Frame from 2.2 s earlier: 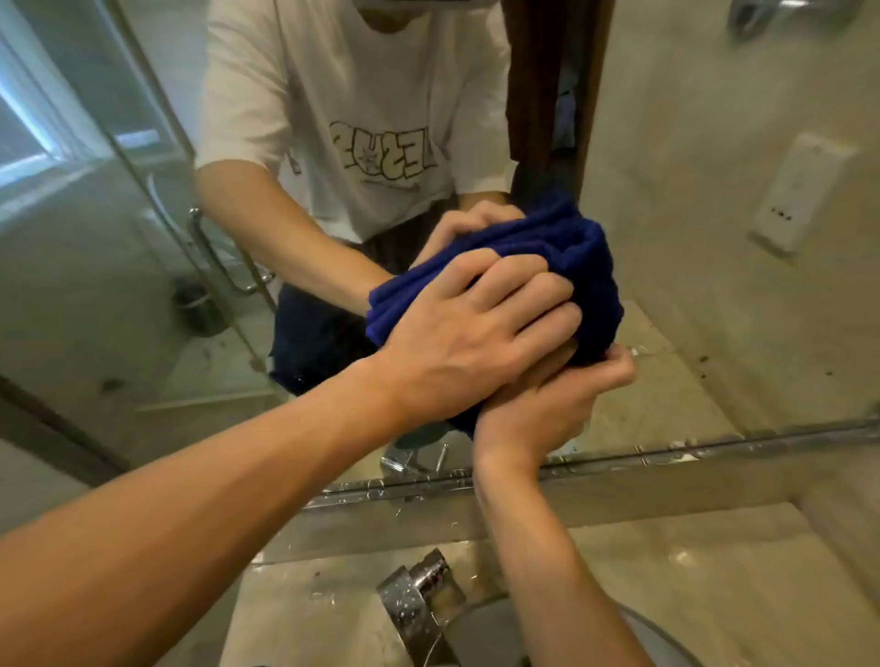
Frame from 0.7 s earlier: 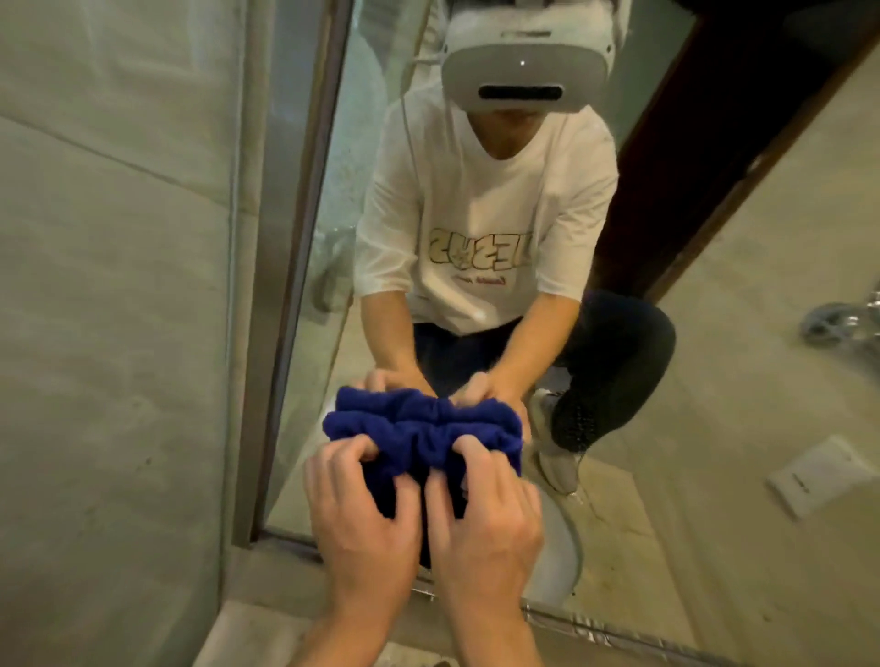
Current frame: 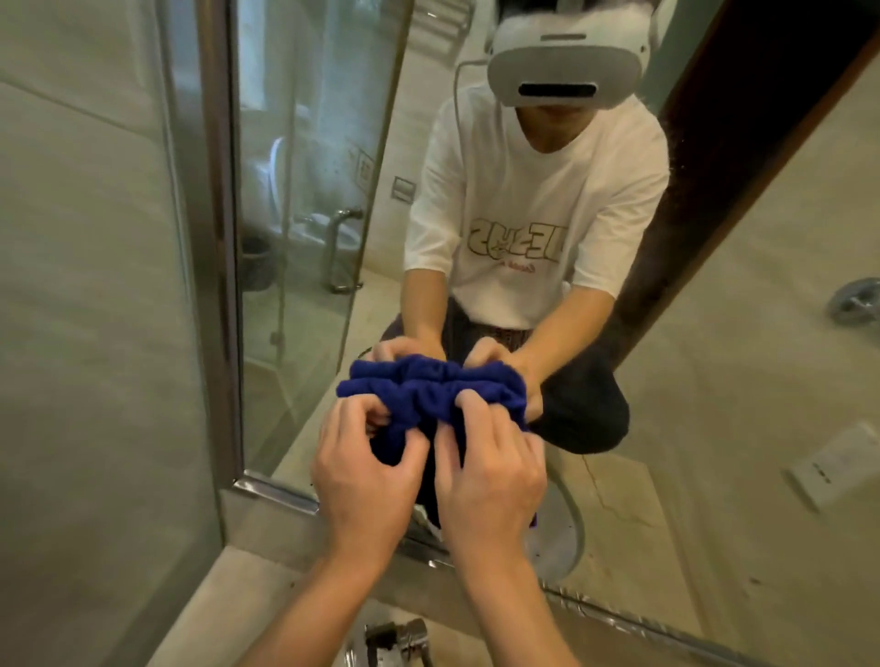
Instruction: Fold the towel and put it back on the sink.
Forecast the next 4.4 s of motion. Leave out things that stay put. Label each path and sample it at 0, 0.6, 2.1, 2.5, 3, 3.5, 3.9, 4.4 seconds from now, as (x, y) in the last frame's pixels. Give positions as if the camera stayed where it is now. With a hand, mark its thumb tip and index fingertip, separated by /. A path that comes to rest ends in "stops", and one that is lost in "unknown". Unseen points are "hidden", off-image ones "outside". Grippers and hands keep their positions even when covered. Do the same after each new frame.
dark blue towel: (432, 424) (420, 362) (358, 455) (402, 475) (369, 457) (481, 517) (348, 426) (461, 455)
left hand: (414, 426)/(394, 411) (395, 353)/(377, 341) (297, 455)/(314, 478) (343, 467)/(355, 477) (306, 451)/(319, 455) (456, 499)/(447, 509) (343, 435)/(329, 411) (504, 472)/(507, 456)
right hand: (444, 414)/(453, 396) (441, 348)/(453, 340) (342, 443)/(320, 420) (372, 461)/(358, 439) (338, 437)/(335, 435) (488, 504)/(494, 494) (345, 447)/(371, 457) (481, 500)/(494, 511)

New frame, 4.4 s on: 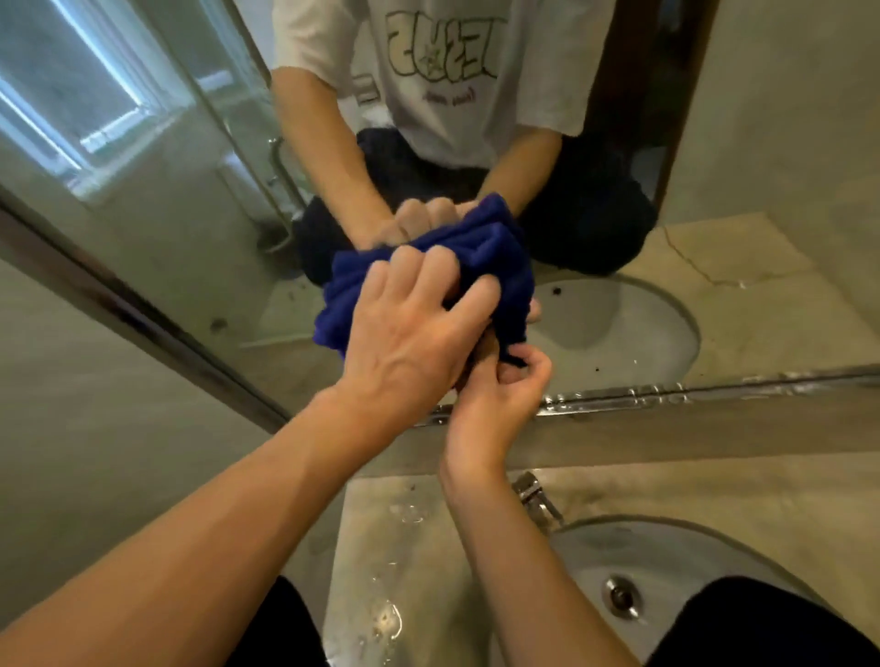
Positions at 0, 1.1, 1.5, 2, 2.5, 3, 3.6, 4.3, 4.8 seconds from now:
dark blue towel: (429, 300) (491, 301) (641, 289) outside outside outside outside outside outside
left hand: (481, 293)/(474, 272) (558, 285)/(561, 258) (729, 274)/(747, 246) outside outside outside outside outside outside
right hand: (488, 337)/(505, 341) (570, 326)/(584, 331) (724, 311)/(734, 330) outside outside outside outside outside outside

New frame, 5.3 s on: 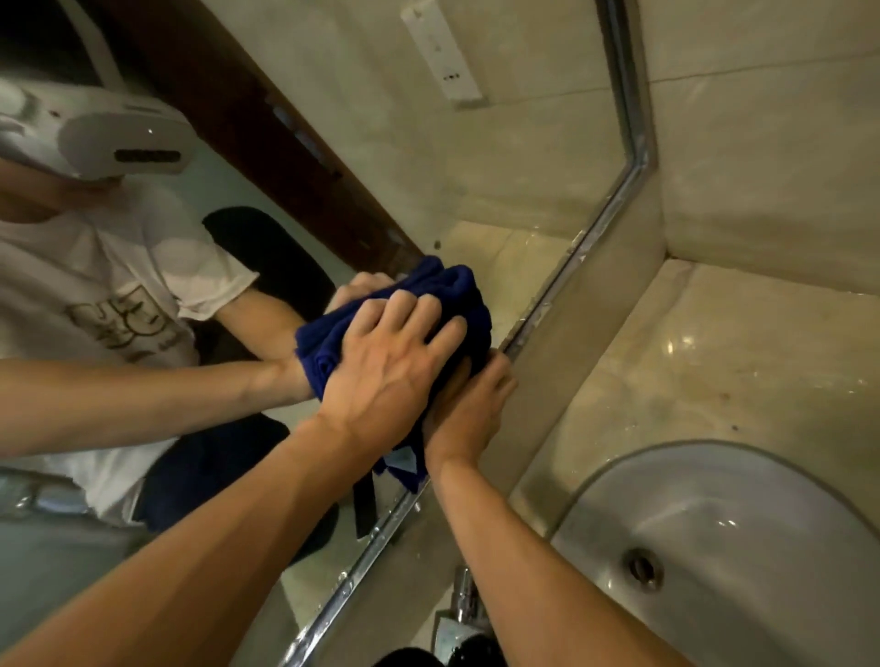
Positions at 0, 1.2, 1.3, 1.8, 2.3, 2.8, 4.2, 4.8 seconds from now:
dark blue towel: (401, 364) (246, 574) (216, 607) outside outside outside outside outside
left hand: (446, 350)/(443, 329) (278, 566)/(284, 531) (248, 603)/(255, 566) outside outside outside outside outside
right hand: (446, 357)/(474, 345) (324, 548)/(335, 534) (317, 580)/(295, 579) outside outside (109, 642)/(125, 620) outside outside

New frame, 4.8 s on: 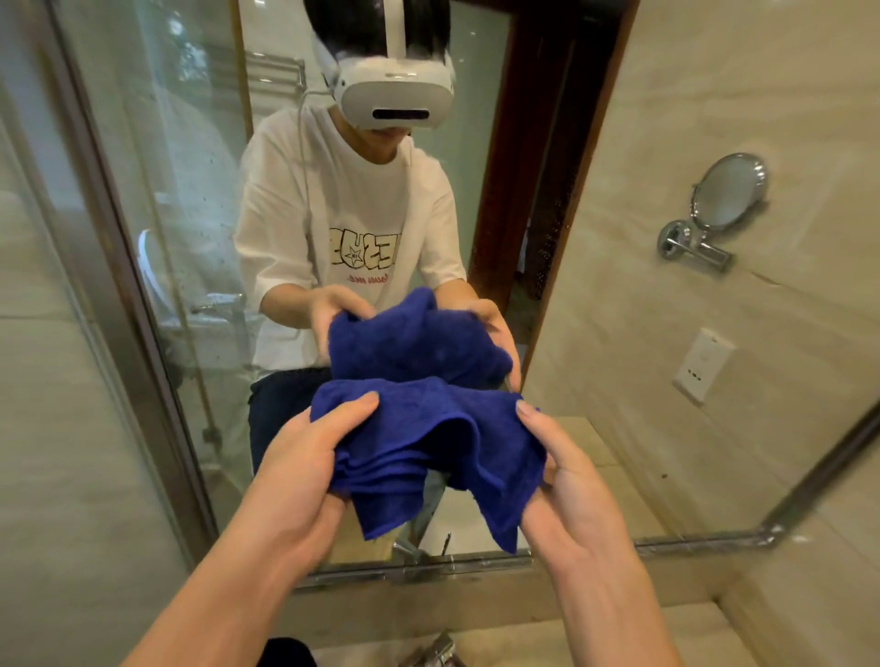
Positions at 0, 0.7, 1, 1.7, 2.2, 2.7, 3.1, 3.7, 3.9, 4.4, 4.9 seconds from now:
dark blue towel: (429, 443) (493, 207) (544, 288) (707, 304) outside (821, 350) outside (774, 358) (710, 408) (741, 387) (633, 508)
left hand: (378, 405)/(390, 391) (470, 180)/(392, 135) (513, 285)/(481, 249) (682, 297)/(656, 276) outside/(860, 70) (827, 338)/(813, 314) outside (765, 343)/(750, 325) (689, 399)/(688, 384) (734, 373)/(721, 357) (622, 510)/(627, 493)
right hand: (510, 407)/(495, 385) (550, 180)/(584, 137) (579, 283)/(600, 244) (721, 297)/(743, 273) outside (831, 339)/(847, 325) outside (801, 346)/(821, 337) (733, 402)/(746, 389) (760, 373)/(773, 364) (650, 501)/(667, 491)

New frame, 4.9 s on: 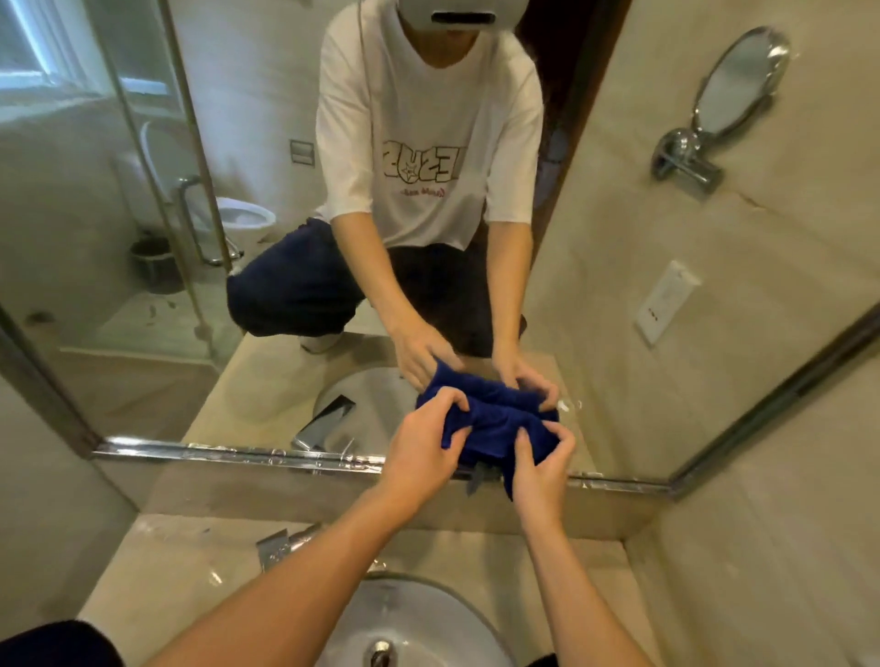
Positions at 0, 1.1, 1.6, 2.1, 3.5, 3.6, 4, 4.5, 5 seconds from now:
dark blue towel: (490, 432) (520, 395) (422, 462) (266, 428) (119, 471) (120, 466) (108, 406) (122, 456) (151, 468)
left hand: (470, 430)/(470, 412) (486, 388)/(467, 376) (391, 463)/(382, 452) (220, 396)/(218, 391) (72, 454)/(61, 437) (77, 448)/(64, 437) (68, 385)/(31, 379) (92, 438)/(68, 434) (106, 449)/(89, 463)
right hand: (521, 430)/(542, 423) (558, 395)/(583, 386) (455, 446)/(476, 439) (313, 408)/(335, 401) (150, 444)/(192, 434) (149, 438)/(187, 428) (137, 398)/(186, 375) (144, 431)/(175, 417) (183, 449)/(230, 445)

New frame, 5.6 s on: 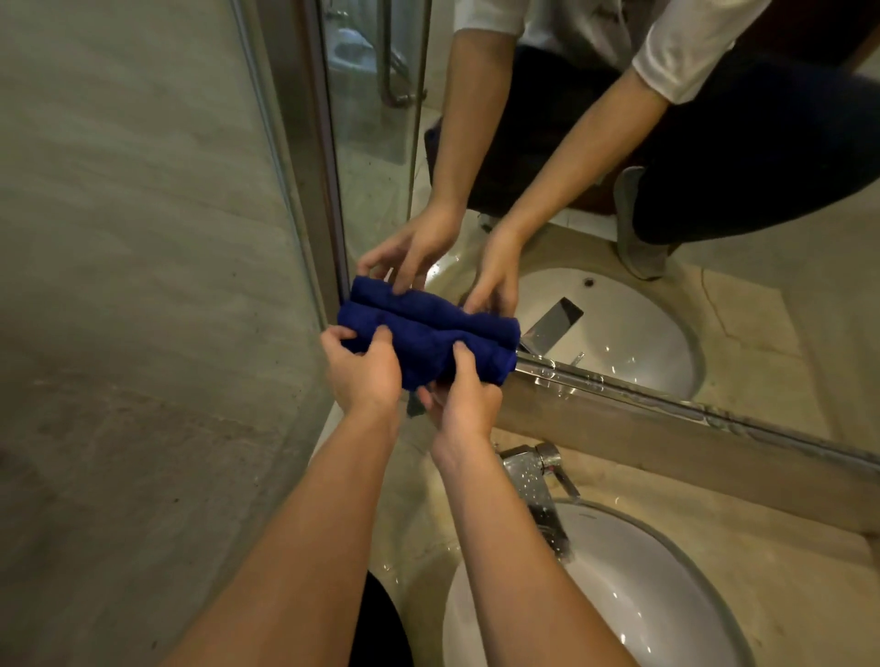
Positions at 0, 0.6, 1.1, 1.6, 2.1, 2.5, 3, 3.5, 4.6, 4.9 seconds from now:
dark blue towel: (424, 351) (431, 349) (406, 341) (434, 347) (550, 384) (434, 347) (459, 354) (681, 422) (645, 409) (772, 449)
left hand: (383, 324)/(364, 325) (399, 327)/(389, 334) (371, 316)/(371, 324) (398, 320)/(392, 332) (520, 362)/(502, 354) (406, 326)/(413, 331) (419, 318)/(405, 336) (643, 399)/(608, 397) (605, 383)/(563, 400) (735, 418)/(694, 434)
right hand: (452, 345)/(454, 355) (459, 340)/(464, 354) (431, 334)/(443, 344) (466, 340)/(461, 353) (582, 379)/(579, 383) (466, 339)/(459, 347) (492, 362)/(488, 364) (719, 422)/(712, 429) (681, 409)/(697, 419) (801, 446)/(784, 451)

